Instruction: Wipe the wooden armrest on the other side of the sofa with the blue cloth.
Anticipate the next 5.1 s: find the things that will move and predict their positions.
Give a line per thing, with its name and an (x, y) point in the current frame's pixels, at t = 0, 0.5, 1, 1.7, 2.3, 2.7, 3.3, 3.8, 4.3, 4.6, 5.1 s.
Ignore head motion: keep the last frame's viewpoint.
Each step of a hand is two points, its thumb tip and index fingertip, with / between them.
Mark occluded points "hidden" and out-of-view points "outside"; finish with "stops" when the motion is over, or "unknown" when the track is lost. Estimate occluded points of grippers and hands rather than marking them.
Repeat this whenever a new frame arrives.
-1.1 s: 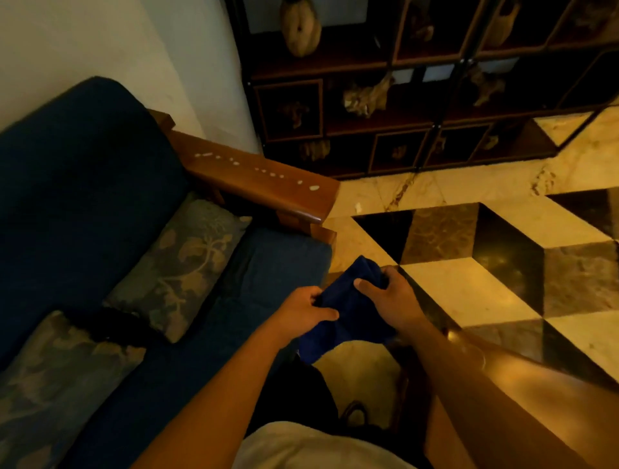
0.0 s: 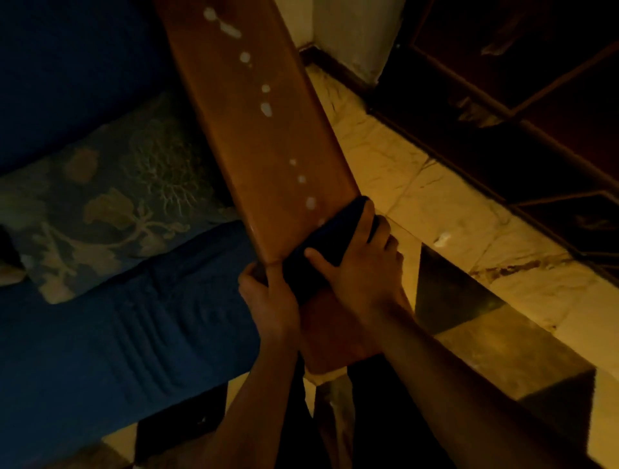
blue cloth: (329, 250) (338, 220) (274, 216) (273, 151) (252, 28) outside outside (200, 147) (237, 245) (354, 343) (363, 313)
left hand: (271, 260)/(261, 262) (232, 231)/(248, 235) (210, 232)/(247, 234) (193, 136)/(214, 147) (168, 79)/(181, 120) (152, 63)/(167, 103) (186, 166)/(228, 168) (258, 305)/(292, 312) (279, 392)/(296, 370) (323, 397)/(341, 371) (359, 367)/(361, 345)
right hand: (309, 244)/(370, 203) (342, 233)/(360, 187) (250, 262)/(233, 204) (226, 169)/(279, 110) (246, 0)/outside outside (197, 10)/outside (203, 153)/(218, 136) (244, 258)/(264, 239) (390, 353)/(347, 356) (392, 303)/(349, 313)

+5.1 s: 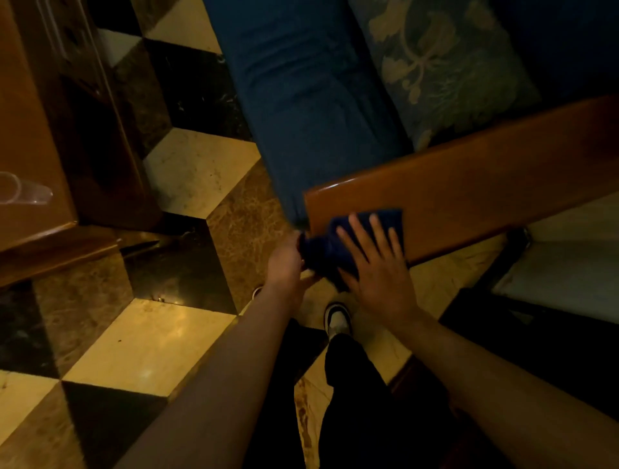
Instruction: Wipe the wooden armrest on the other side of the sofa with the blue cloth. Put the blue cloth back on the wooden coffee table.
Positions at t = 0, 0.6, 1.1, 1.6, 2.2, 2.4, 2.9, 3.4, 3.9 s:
blue cloth: (346, 244) (181, 362) outside outside outside outside outside outside outside
left hand: (303, 234)/(318, 240) (168, 385)/(182, 353) outside outside outside outside outside outside outside
right hand: (350, 272)/(351, 230) (166, 403)/(150, 326) outside outside outside outside outside outside outside

